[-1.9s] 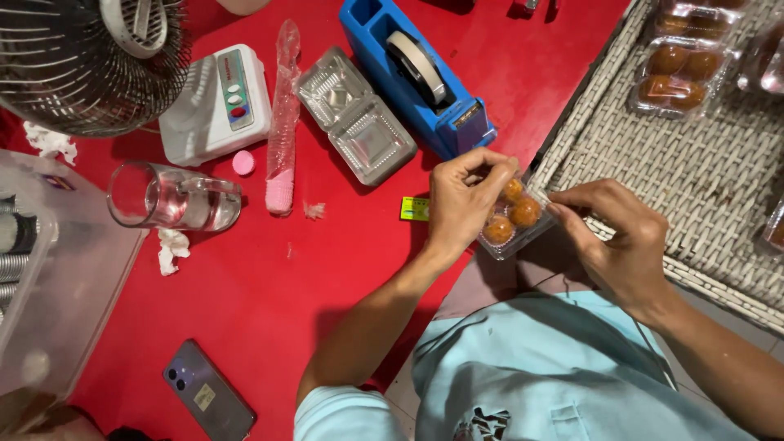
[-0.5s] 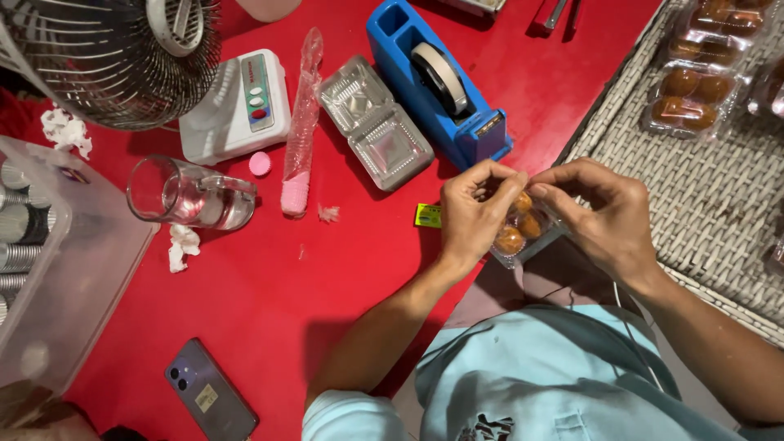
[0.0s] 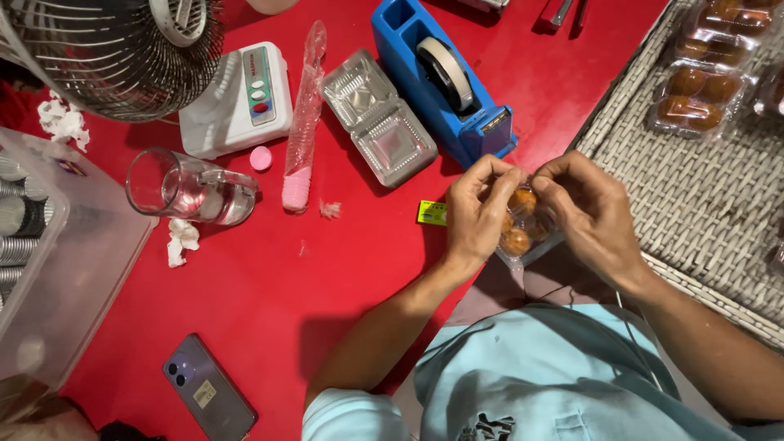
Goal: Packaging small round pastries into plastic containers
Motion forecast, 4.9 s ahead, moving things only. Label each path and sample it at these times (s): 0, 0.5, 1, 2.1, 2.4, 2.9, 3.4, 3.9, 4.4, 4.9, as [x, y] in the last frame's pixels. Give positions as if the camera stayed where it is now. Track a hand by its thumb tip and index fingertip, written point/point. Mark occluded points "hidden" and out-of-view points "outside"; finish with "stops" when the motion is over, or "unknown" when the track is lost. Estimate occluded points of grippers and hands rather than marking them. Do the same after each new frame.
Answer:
clear plastic box of four round pastries: [524, 223] [530, 221] [514, 192] [508, 178] [500, 184] [523, 196] [574, 179] [621, 183] [633, 189] [620, 200]
blue tape dispenser: [442, 83] [442, 83] [441, 85] [431, 72] [433, 72] [438, 73] [443, 85] stops
left hand: [517, 172]/[518, 187] [483, 97]/[478, 68] [439, 36]/[432, 42] [503, 122]/[451, 43] [504, 120]/[449, 41] [501, 119]/[453, 42] [547, 205]/[515, 148] [601, 198]/[586, 132] [613, 205]/[601, 146] [608, 211]/[601, 156]
right hand: [538, 179]/[540, 190] [540, 168]/[540, 178] [514, 145]/[515, 151] [510, 137]/[511, 135] [502, 135]/[508, 141] [535, 150]/[526, 154] [615, 122]/[614, 130] [677, 132]/[664, 146] [686, 156]/[688, 137] [642, 160]/[624, 169]

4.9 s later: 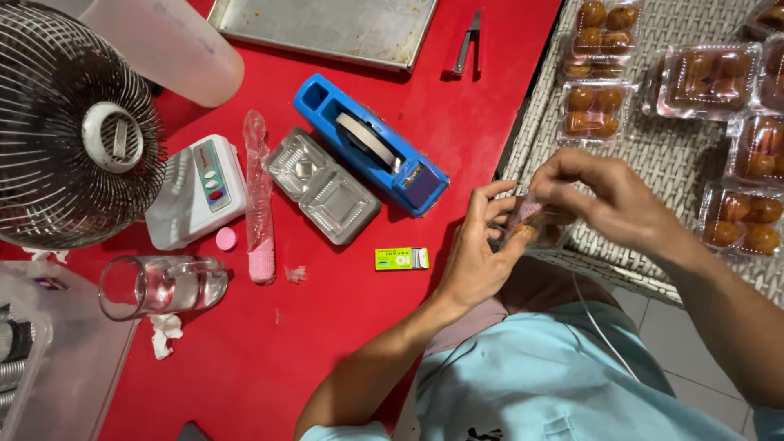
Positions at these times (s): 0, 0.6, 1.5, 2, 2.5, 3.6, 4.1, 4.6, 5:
clear plastic box of four round pastries: [539, 222] [543, 232] [534, 238] [529, 250] [495, 271] [465, 270] [467, 275] [450, 276] [436, 288]
left hand: [530, 234]/[513, 186] [526, 236]/[518, 202] [519, 238]/[512, 209] [509, 243]/[506, 214] [475, 267]/[473, 236] [449, 268]/[445, 239] [447, 268]/[449, 240] [434, 256]/[442, 238] [445, 275]/[433, 244]
right hand: [548, 184]/[538, 192] [550, 180]/[541, 188] [537, 173]/[526, 190] [524, 179]/[517, 190] [463, 168]/[458, 161] [418, 193]/[419, 174] [420, 190]/[422, 157] [477, 202]/[472, 201] [490, 228]/[481, 233]

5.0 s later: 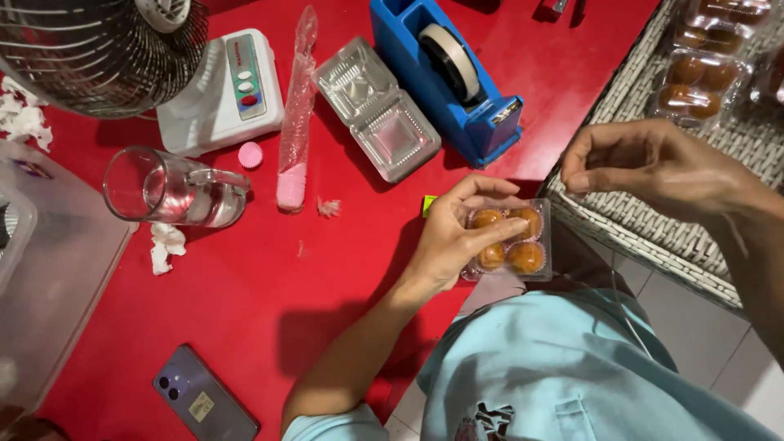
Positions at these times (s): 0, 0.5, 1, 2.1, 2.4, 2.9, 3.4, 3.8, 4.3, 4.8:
clear plastic box of four round pastries: [507, 240] [504, 248] [501, 246] [495, 230] [499, 233] [501, 229] [499, 221] stops
left hand: [525, 228]/[512, 192] [526, 237]/[510, 186] [523, 236]/[506, 186] [519, 217]/[507, 185] [517, 215]/[524, 189] [516, 215]/[521, 191] [517, 206]/[521, 188] [517, 207]/[523, 185] [515, 208]/[521, 182] [519, 214]/[520, 191]
right hand: [579, 185]/[565, 190] [559, 215]/[521, 202] [548, 213]/[529, 205] [548, 198]/[531, 179] [552, 200]/[531, 179] [547, 186]/[520, 163] [545, 194]/[550, 183] [540, 198]/[535, 193] [538, 198]/[547, 186] [539, 193]/[530, 191]

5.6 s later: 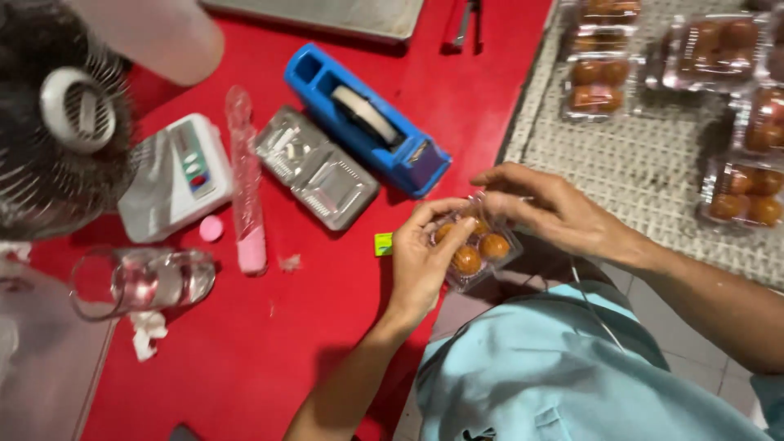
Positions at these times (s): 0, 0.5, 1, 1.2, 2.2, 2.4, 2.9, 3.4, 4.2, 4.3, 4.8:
clear plastic box of four round pastries: [473, 243] [599, 197] [655, 142] [663, 133] [665, 126] stops
clear plastic box of four round pastries: [597, 86] [597, 86] [597, 86] [597, 86] [546, 147] [519, 161] [482, 228] [430, 239] [416, 230] [418, 226] [429, 228]
left hand: [474, 219]/[466, 197] [604, 180]/[598, 157] [618, 168]/[605, 137] [580, 128]/[556, 115] [532, 199]/[529, 198] [500, 217]/[498, 217] [456, 258]/[452, 222] [435, 247]/[420, 226] [418, 229]/[403, 211] [420, 227]/[404, 213] [436, 226]/[415, 211]
right hand: [484, 205]/[474, 187] [607, 192]/[584, 175] [664, 118]/[664, 95] [636, 160]/[629, 116] [577, 167]/[558, 122] [554, 171]/[532, 148] [486, 199]/[453, 195] [394, 135]/[405, 138] [483, 227]/[473, 222] [480, 226]/[467, 214] [469, 226]/[470, 219]

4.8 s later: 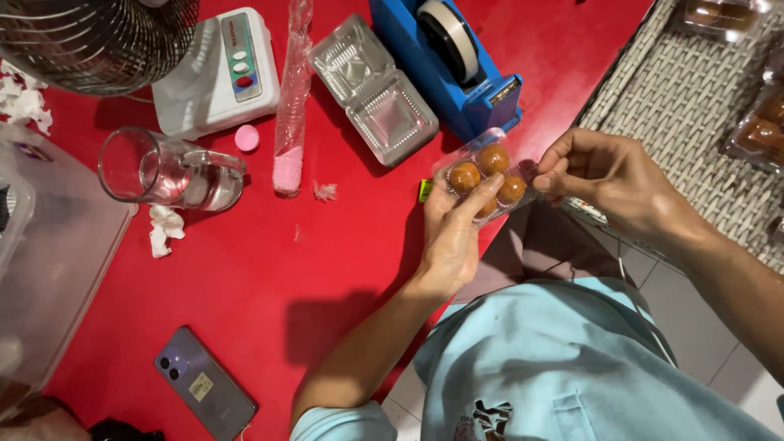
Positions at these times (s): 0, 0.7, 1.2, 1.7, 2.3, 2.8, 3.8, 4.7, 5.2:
clear plastic box of four round pastries: [486, 181] [491, 178] [491, 180] [493, 180] [493, 179] [494, 178] [498, 180] [509, 178] [549, 204]
left hand: [499, 178]/[475, 160] [504, 179]/[478, 158] [504, 179]/[478, 158] [506, 179]/[481, 153] [508, 180]/[481, 155] [506, 181]/[475, 153] [515, 178]/[484, 145] [532, 174]/[496, 144] [558, 224]/[539, 164]
right hand: [537, 185]/[538, 178] [537, 181]/[544, 176] [535, 184]/[549, 177] [540, 187]/[552, 183] [543, 187]/[538, 190] [533, 167]/[532, 168] [505, 95]/[501, 113] [504, 87]/[508, 104] [607, 123]/[594, 134]

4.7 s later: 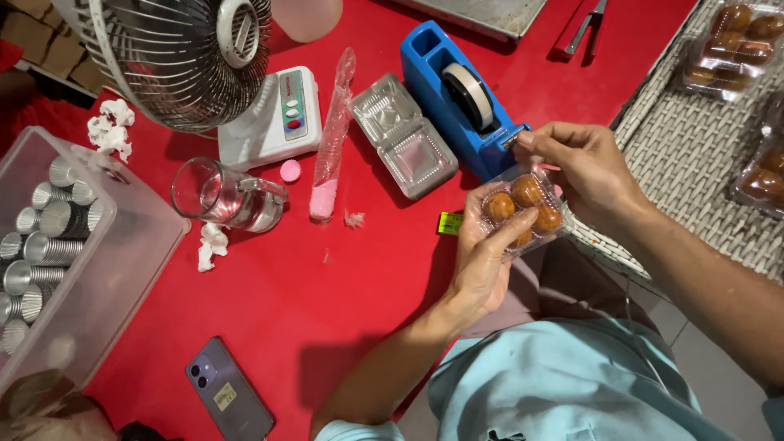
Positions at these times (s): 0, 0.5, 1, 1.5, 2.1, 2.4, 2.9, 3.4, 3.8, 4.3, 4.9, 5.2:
clear plastic box of four round pastries: [521, 212] [554, 233] [537, 230] [534, 239] [538, 232] [539, 229] [546, 224] [549, 222] [552, 223] [553, 226] [548, 229] [543, 229]
left hand: [540, 208]/[509, 182] [561, 251]/[544, 199] [540, 234]/[530, 182] [537, 239]/[534, 195] [546, 233]/[547, 191] [549, 228]/[547, 196] [554, 227]/[556, 183] [560, 229]/[561, 184] [560, 221]/[561, 187] [558, 198]/[550, 191] [539, 192]/[552, 191] [536, 185]/[553, 192]
right hand: [515, 134]/[519, 148] [601, 165]/[591, 174] [593, 204]/[587, 204] [589, 220]/[579, 214] [593, 221]/[584, 218] [593, 222]/[586, 218] [595, 209]/[592, 220] [589, 216]/[590, 220] [592, 215]/[596, 218] [592, 215]/[592, 219] [590, 215]/[587, 223] [586, 218]/[582, 227]

